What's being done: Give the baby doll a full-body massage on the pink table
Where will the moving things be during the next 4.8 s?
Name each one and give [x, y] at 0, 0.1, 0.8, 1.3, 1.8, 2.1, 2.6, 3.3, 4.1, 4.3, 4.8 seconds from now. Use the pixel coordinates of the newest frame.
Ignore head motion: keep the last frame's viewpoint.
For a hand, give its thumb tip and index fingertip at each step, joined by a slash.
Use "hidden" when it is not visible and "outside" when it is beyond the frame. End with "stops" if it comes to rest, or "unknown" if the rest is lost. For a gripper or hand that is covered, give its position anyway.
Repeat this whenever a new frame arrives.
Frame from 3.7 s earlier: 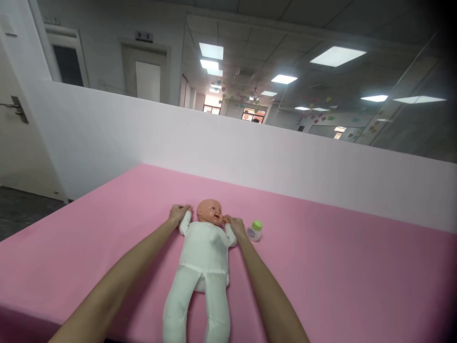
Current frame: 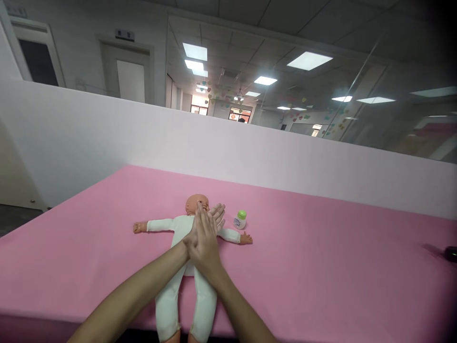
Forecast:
right hand: [188, 232]/[201, 207] [189, 226]/[199, 204] [198, 229]/[208, 208] [199, 243]/[198, 221] [193, 238]/[193, 219] [204, 233]/[209, 222] [199, 251]/[199, 233] [204, 232]/[210, 222] [194, 237]/[195, 221] [199, 231]/[204, 219] [208, 240]/[213, 228]

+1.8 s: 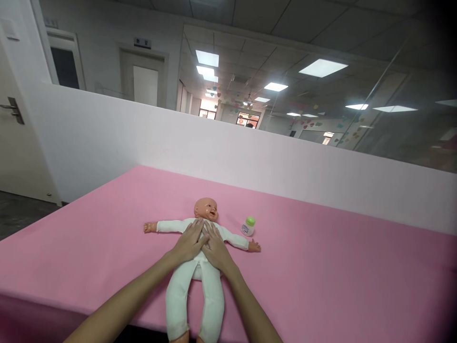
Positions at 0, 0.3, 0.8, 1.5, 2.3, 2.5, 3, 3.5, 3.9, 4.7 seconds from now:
left hand: [209, 235]/[207, 221] [200, 233]/[195, 218] [202, 258]/[203, 234] [203, 234]/[196, 219] [212, 241]/[206, 224] [210, 235]/[204, 221] [195, 242]/[188, 225] [212, 252]/[208, 228] [203, 231]/[195, 217] [203, 257]/[206, 234]
right hand: [202, 241]/[202, 222] [212, 237]/[217, 226] [208, 255]/[207, 236] [213, 236]/[218, 226] [203, 240]/[204, 224] [208, 235]/[212, 223] [216, 244]/[220, 232] [202, 247]/[203, 228] [210, 233]/[214, 223] [206, 253]/[205, 234]

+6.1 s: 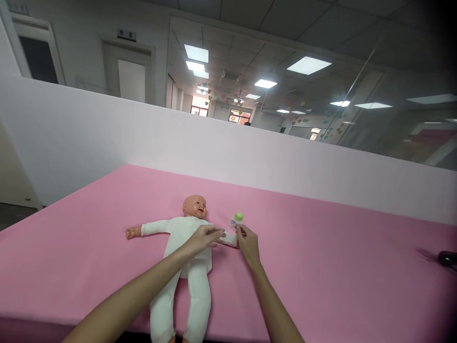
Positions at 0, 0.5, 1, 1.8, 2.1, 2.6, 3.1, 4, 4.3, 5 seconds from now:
left hand: [224, 231]/[227, 233] [225, 208]/[234, 214] unknown
right hand: [237, 226]/[233, 228] [239, 222]/[236, 213] [215, 220]/[218, 206] [183, 240]/[192, 215] [229, 228]/[229, 227] [236, 237]/[243, 240] [245, 224]/[242, 228] [231, 213]/[230, 219] [243, 228]/[243, 235] [195, 219]/[197, 224]

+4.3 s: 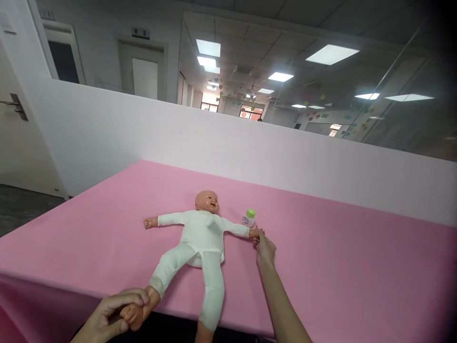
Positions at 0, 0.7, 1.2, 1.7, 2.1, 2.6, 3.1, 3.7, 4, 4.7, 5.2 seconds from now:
left hand: [124, 319]/[138, 301] [188, 242]/[196, 236] [134, 301]/[148, 289] [150, 276]/[162, 266] [190, 243]/[198, 236] [128, 309]/[142, 294] [164, 255]/[175, 249] [155, 276]/[167, 267] [130, 304]/[143, 289] [187, 234]/[197, 232] [129, 303]/[143, 289]
right hand: [256, 226]/[256, 233] [209, 214]/[210, 220] [250, 220]/[250, 231] [242, 211]/[241, 219] [218, 212]/[221, 223] [251, 225]/[251, 236] [227, 207]/[227, 215] [247, 214]/[247, 223] [251, 226]/[251, 234] [217, 208]/[221, 220] [251, 223]/[251, 232]

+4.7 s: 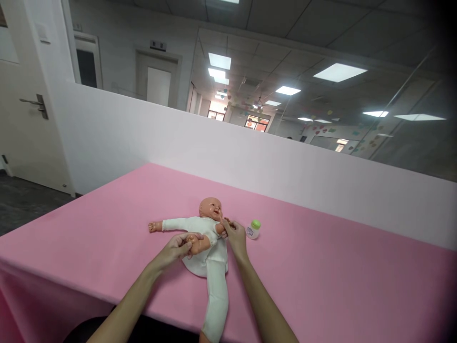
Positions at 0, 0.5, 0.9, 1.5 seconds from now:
left hand: [194, 241]/[202, 239] [133, 307]/[146, 294] [157, 269]/[169, 263] [178, 258]/[188, 253]
right hand: [223, 217]/[226, 230] [256, 235]/[256, 244] [246, 220]/[244, 228] [242, 220]/[241, 228]

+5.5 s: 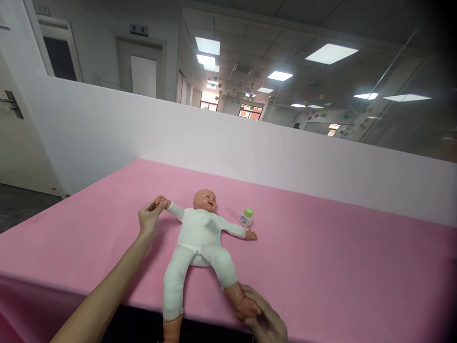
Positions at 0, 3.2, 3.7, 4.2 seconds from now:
left hand: [168, 202]/[164, 201] [199, 218]/[198, 216] [155, 207]/[154, 211] [193, 209]/[193, 207]
right hand: [246, 308]/[243, 287] [210, 261]/[211, 250] unknown

